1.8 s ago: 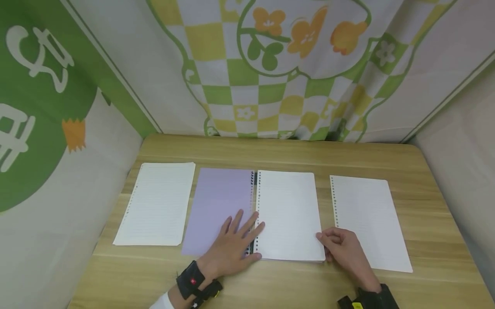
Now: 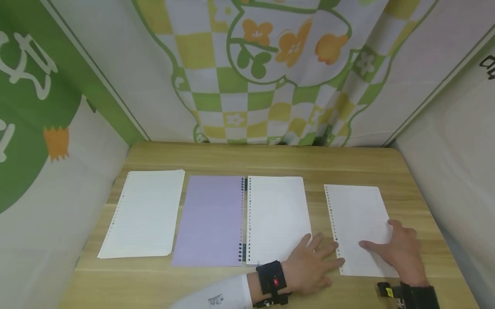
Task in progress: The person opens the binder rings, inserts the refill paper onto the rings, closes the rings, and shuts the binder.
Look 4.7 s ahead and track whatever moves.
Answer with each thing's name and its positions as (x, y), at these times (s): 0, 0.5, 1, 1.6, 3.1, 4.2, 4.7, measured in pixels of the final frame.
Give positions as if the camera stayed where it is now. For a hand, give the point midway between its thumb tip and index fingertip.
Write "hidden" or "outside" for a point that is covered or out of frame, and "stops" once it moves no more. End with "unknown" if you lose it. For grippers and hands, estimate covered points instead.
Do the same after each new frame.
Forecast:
white punched refill sheet: (360, 228) (361, 227) (359, 228) (363, 225) (278, 218) (278, 218) (275, 220)
left hand: (329, 269) (328, 268) (323, 262) (312, 232) (240, 201) (250, 197) (251, 232)
right hand: (367, 231) (380, 228) (380, 231) (376, 229) (300, 225) stops

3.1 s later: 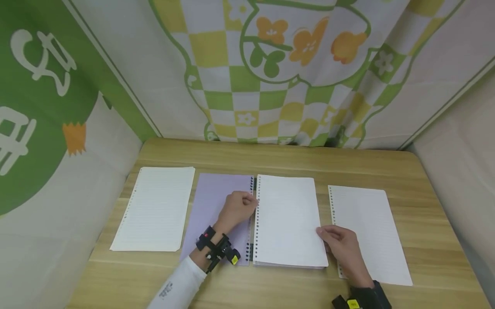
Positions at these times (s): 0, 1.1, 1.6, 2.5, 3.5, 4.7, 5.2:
white punched refill sheet: (367, 233) (367, 233) (367, 233) (367, 233) (368, 233) (367, 224) (320, 220)
left hand: (249, 201) (259, 197) (259, 232) (259, 241) (331, 265) (315, 228) (277, 203)
right hand: (309, 227) (308, 227) (307, 228) (333, 223) (383, 242) (382, 238) (340, 233)

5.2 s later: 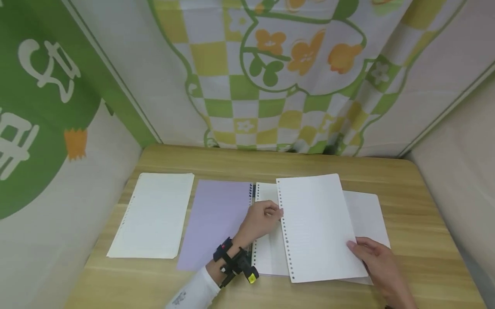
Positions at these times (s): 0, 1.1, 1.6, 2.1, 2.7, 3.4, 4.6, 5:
white punched refill sheet: (319, 227) (286, 226) (288, 226) (288, 228) (285, 228) (291, 222) stops
white punched refill sheet: (367, 221) (367, 221) (367, 221) (367, 221) (367, 221) (367, 221) (364, 231) (345, 231)
left hand: (276, 209) (249, 205) (259, 203) (256, 218) unknown
right hand: (339, 240) (307, 240) (308, 241) (307, 240) (308, 242) (369, 238) (381, 245) (360, 246)

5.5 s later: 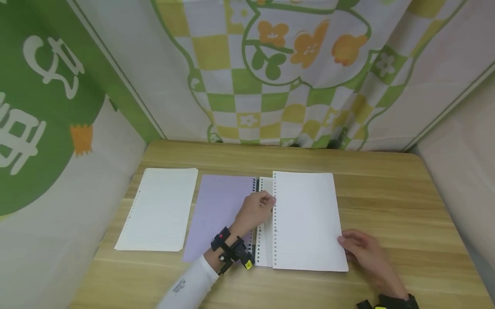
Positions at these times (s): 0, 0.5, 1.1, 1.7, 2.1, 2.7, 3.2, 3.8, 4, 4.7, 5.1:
white punched refill sheet: (307, 220) (290, 221) stops
left hand: (268, 199) (254, 201) (256, 196) (261, 197) (258, 226) (259, 242) (259, 243) (214, 217) (182, 207) (138, 206) (137, 206)
right hand: (328, 236) (312, 236) (312, 237) (311, 236) (312, 236) (311, 235) (313, 235) (262, 216) (223, 228) (170, 264) (170, 264)

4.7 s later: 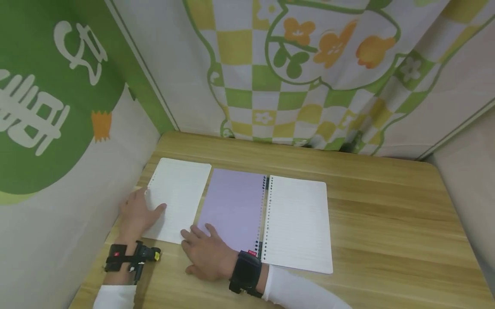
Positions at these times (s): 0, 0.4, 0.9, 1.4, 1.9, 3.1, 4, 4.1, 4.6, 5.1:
white lined refill sheet: (175, 198) (175, 198) (175, 198) (173, 200) (173, 200) (172, 200) (217, 198) (232, 199) (284, 212) (303, 220)
left hand: (150, 197) (149, 196) (149, 195) (147, 194) (144, 191) (139, 193) (183, 191) (198, 194) (245, 209) (262, 200)
right hand: (179, 255) (179, 255) (178, 254) (179, 255) (179, 254) (177, 255) (236, 200) (251, 201) (300, 213) (317, 220)

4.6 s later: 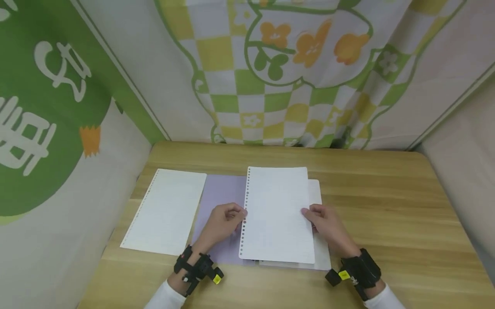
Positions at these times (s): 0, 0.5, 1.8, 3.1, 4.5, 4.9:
white lined refill sheet: (277, 213) (296, 220) (294, 220) stops
left hand: (239, 212) (256, 202) (261, 199) (260, 241) (147, 203) (138, 204)
right hand: (294, 212) (311, 218) (308, 215) (309, 200) (169, 262) (169, 263)

